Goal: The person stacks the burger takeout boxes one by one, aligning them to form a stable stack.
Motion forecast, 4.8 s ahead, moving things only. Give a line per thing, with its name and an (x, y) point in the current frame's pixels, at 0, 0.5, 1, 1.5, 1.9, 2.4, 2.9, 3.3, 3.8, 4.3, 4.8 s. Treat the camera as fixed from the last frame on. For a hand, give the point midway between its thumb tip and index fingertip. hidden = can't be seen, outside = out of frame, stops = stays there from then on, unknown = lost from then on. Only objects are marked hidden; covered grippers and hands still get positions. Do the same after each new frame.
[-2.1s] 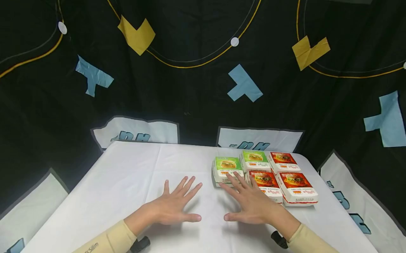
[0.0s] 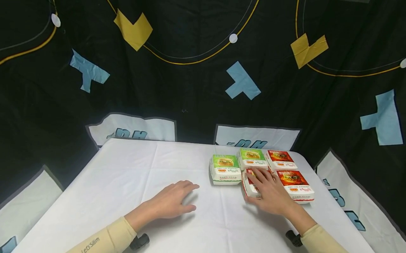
green and white burger box: (225, 169) (225, 169) (225, 169) (225, 169) (227, 169) (227, 170) (227, 170) (225, 170) (219, 171) (213, 172) (207, 173)
left hand: (192, 195) (201, 193) (212, 179) (220, 171) (223, 167) (224, 168) (222, 169) (220, 170) (213, 171) (207, 172) (202, 173)

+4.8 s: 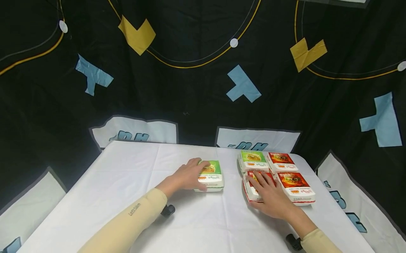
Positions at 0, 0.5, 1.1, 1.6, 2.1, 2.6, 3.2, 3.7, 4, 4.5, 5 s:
green and white burger box: (209, 175) (203, 176) (199, 176) stops
left hand: (204, 175) (199, 176) (193, 176) stops

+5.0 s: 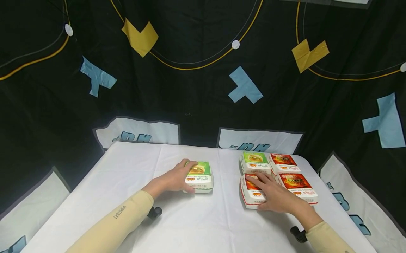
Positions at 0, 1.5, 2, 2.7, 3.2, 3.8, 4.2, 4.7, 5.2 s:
green and white burger box: (199, 176) (198, 177) (199, 177) (198, 177) (196, 179) (197, 182) stops
red and white burger box: (258, 190) (239, 176) (229, 172) (219, 168) (214, 166) (209, 165) (208, 165) stops
right hand: (245, 192) (228, 178) (220, 174) (210, 171) (204, 169) (200, 167) stops

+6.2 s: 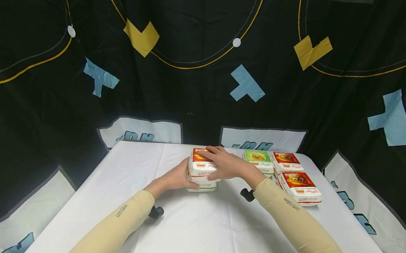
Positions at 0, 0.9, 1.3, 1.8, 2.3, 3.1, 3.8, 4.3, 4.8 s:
left hand: (196, 172) (194, 171) (194, 171) (192, 165) stops

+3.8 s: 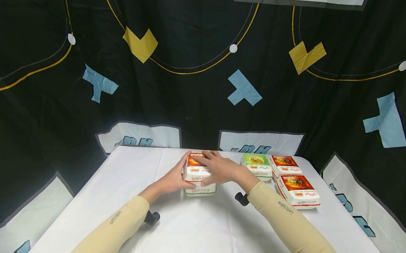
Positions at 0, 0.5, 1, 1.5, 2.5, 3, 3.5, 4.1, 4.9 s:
right hand: (193, 171) (193, 170) (195, 170) (197, 170) (228, 173) (245, 177) (259, 182) (274, 186) (281, 192)

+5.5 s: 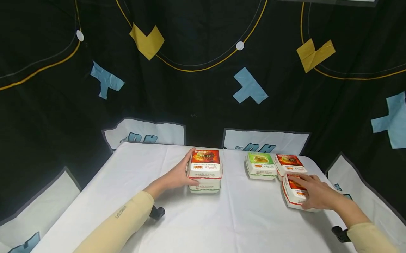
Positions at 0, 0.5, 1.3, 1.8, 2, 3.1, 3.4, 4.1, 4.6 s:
red and white burger box: (303, 192) (302, 193) (301, 193) (300, 192) (298, 191) (289, 185) (284, 183) (272, 176) (262, 169)
right hand: (288, 191) (286, 192) (286, 192) (285, 191) (283, 189) (275, 183) (271, 180) (260, 175) (250, 167)

